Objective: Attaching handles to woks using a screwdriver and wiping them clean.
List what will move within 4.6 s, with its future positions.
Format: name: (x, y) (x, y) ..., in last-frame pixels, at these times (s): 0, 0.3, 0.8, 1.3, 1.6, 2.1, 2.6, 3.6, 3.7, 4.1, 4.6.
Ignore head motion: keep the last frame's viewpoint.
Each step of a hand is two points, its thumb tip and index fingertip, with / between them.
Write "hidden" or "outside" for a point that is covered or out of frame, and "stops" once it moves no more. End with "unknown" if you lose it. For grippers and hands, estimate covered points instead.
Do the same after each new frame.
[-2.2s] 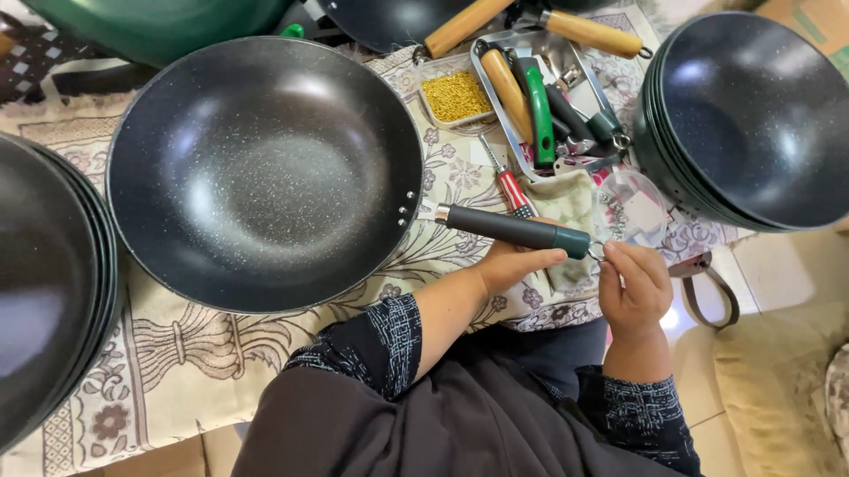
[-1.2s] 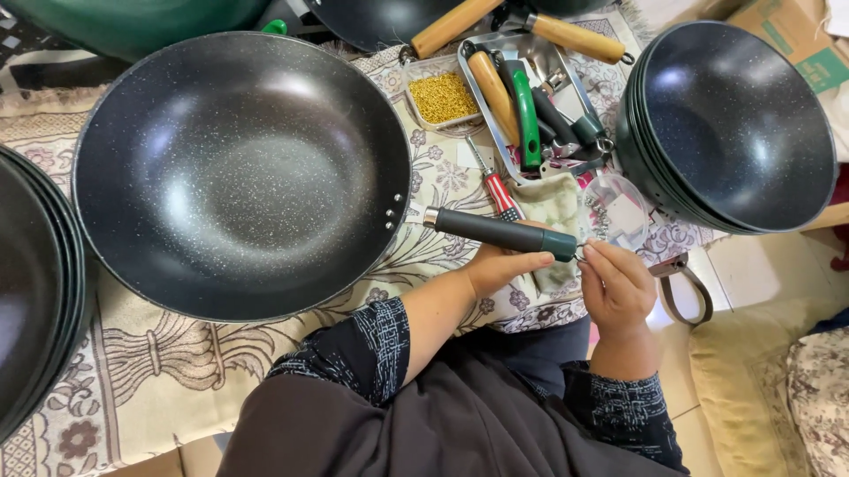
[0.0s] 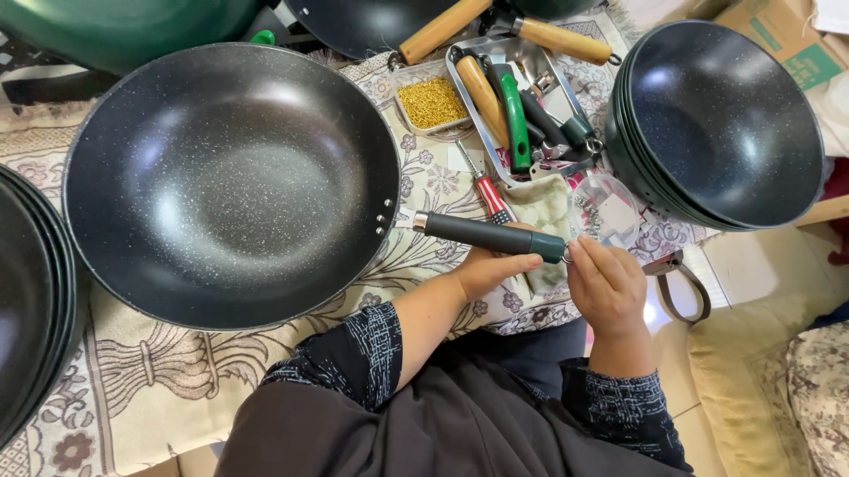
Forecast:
black speckled wok with grey and green handle: (232, 186) (233, 186) (232, 188) (232, 192) (235, 191) (243, 190) (248, 190) (247, 200) (244, 206) (242, 207) (231, 197)
left hand: (545, 261)/(543, 233) (544, 263)/(543, 234) (544, 263)/(544, 234) (523, 236)/(526, 212) (469, 208)/(487, 194) (478, 207)/(493, 200) (484, 208)/(496, 200) (484, 206)/(494, 209) (486, 208)/(490, 208) (499, 217)/(501, 215) (495, 211)/(496, 189)
right hand: (571, 249)/(568, 243) (565, 255)/(568, 242) (568, 245)/(566, 268) (566, 226)/(560, 246) (570, 212)/(563, 234) (575, 203)/(569, 228) (580, 197)/(573, 224) (592, 198)/(582, 209) (584, 206)/(588, 199) (503, 160)/(498, 145) (427, 114)/(419, 114)

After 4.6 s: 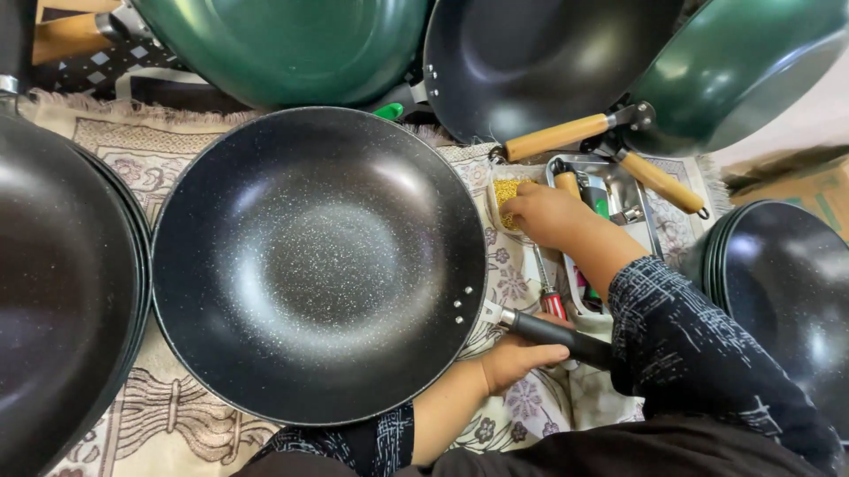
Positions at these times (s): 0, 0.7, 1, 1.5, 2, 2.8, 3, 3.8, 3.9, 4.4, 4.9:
short gold bead chain: hidden hidden (550, 193) (559, 176) (549, 238) (530, 372) (548, 396) (569, 406) (574, 405) (573, 395) (574, 396)
left hand: (575, 355)/(576, 325) (573, 353)/(575, 325) (577, 356)/(579, 326) (578, 357)/(581, 326) (575, 351)/(580, 330) (556, 353)/(555, 340) (559, 352)/(558, 340) (573, 388)/(581, 371) (564, 384)/(576, 371) (561, 396)/(569, 389) (558, 399)/(568, 390)
right hand: (516, 218)/(507, 213) (527, 199)/(527, 193) (563, 188)/(561, 178) (572, 179)/(563, 173) (598, 266)/(594, 257) (540, 384)/(533, 362) (547, 384)/(538, 371) (586, 425)/(581, 398) (592, 427)/(588, 400) (584, 406)/(580, 390) (585, 399)/(578, 381)

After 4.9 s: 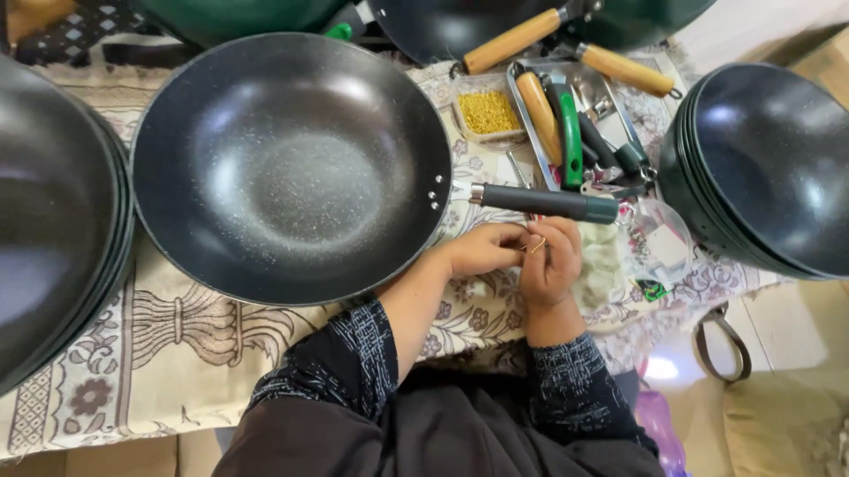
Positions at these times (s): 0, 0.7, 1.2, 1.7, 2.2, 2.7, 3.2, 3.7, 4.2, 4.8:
short gold bead chain: (536, 246) (558, 235) (557, 234) (555, 231) (553, 231) (558, 231) (559, 233) (555, 237) hidden hidden
left hand: (527, 261)/(536, 253) (529, 230)/(537, 228) (523, 232)/(524, 222) (521, 232)/(524, 221) (522, 234)/(526, 220) (524, 230)/(525, 223) (543, 238)/(547, 225) (538, 240)/(542, 230) (526, 223)/(518, 228) (531, 211)/(518, 237)
right hand: (537, 234)/(531, 223) (587, 239)/(567, 228) (594, 241)/(574, 227) (593, 238)/(574, 223) (596, 236)/(577, 221) (591, 232)/(579, 217) (595, 232)/(582, 216) (578, 227)/(569, 214) (563, 117)/(555, 115) (486, 128)/(484, 130)

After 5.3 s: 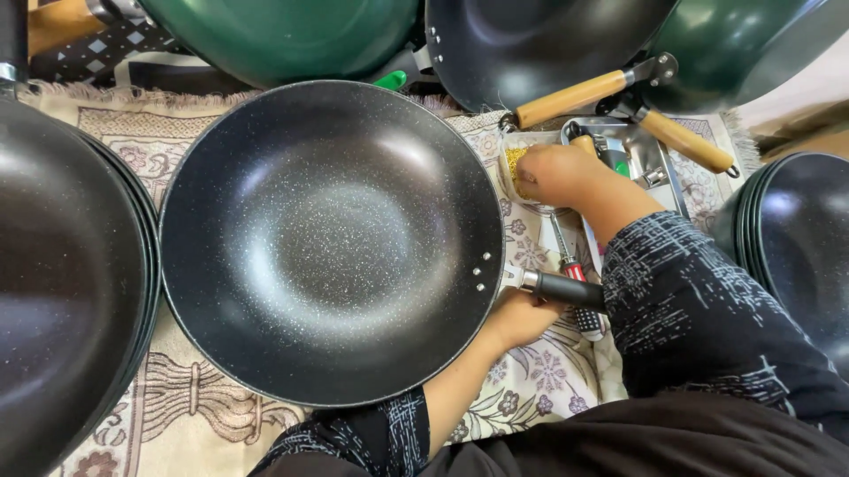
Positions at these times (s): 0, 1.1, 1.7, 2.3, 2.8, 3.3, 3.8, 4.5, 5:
short gold bead chain: hidden (604, 144) (642, 270) (620, 347) (593, 337) (575, 336) (581, 330) (590, 349) (593, 349)
left hand: (570, 306)/(555, 330) (577, 316)/(561, 321) (586, 351)/(592, 342) (586, 346)/(594, 341) (591, 346)/(596, 332) (591, 345)/(590, 332) (583, 348)/(590, 329) (585, 344)/(590, 340) (581, 336)/(583, 331)
right hand: (524, 185)/(530, 180) (620, 137)/(623, 132) (679, 259)/(676, 262) (646, 345)/(636, 350) (609, 327)/(599, 328) (589, 330)/(586, 333) (580, 333)/(576, 335) (591, 356)/(599, 347) (594, 360)/(603, 354)

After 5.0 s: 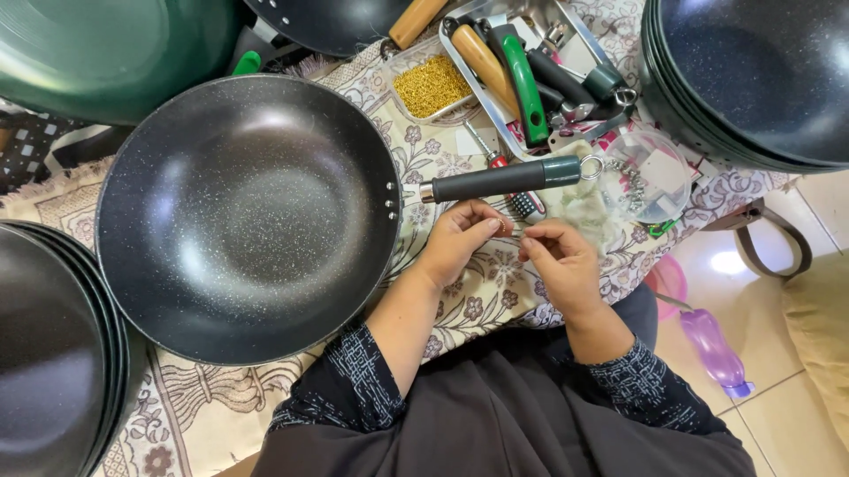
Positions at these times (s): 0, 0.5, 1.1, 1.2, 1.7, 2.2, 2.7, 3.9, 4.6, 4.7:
short gold bead chain: (516, 229) (513, 229) (529, 236) (533, 232) (579, 211) (607, 217) (610, 208) (601, 207) (592, 234) (590, 232)
left hand: (498, 222)/(499, 217) (510, 223)/(509, 216) (525, 235)/(526, 226) (536, 229)/(537, 220) (565, 208)/(567, 201) (589, 225)/(596, 213) (563, 205)/(570, 190) (553, 190)/(551, 177) (600, 230)/(618, 227) (592, 225)/(612, 222)
right hand: (523, 239)/(529, 231) (508, 238)/(521, 222) (526, 252)/(536, 230) (535, 245)/(547, 224) (616, 236)/(648, 218) (613, 210)/(618, 210) (655, 209)/(659, 199) (642, 213)/(651, 223) (584, 235)/(584, 223) (586, 235)/(586, 229)

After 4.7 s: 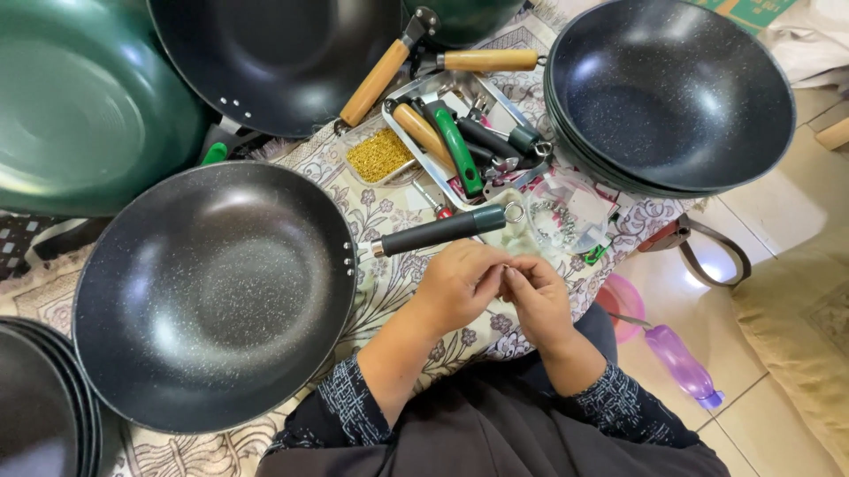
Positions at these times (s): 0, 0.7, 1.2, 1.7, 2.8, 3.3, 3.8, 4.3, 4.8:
short gold bead chain: (505, 266) (568, 262) (605, 242) hidden hidden (478, 287) (450, 273) (444, 279) (443, 283)
small pink and white tag: hidden hidden hidden hidden (577, 257) (453, 284) (451, 290) (442, 295) (449, 294)
left hand: (498, 261)/(512, 257) (510, 287)/(518, 280) (535, 307)/(548, 295) (553, 306)/(569, 289) (524, 292)/(517, 250) (442, 288)/(443, 281) (444, 292)/(445, 271) (435, 288)/(443, 273) (445, 286)/(447, 272)
right hand: (510, 269)/(509, 264) (577, 265)/(580, 258) (616, 249)/(616, 244) (590, 222)/(598, 205) (593, 264)/(602, 263) (492, 282)/(483, 277) (466, 272)/(457, 268) (460, 278)/(450, 275) (447, 285)/(445, 280)

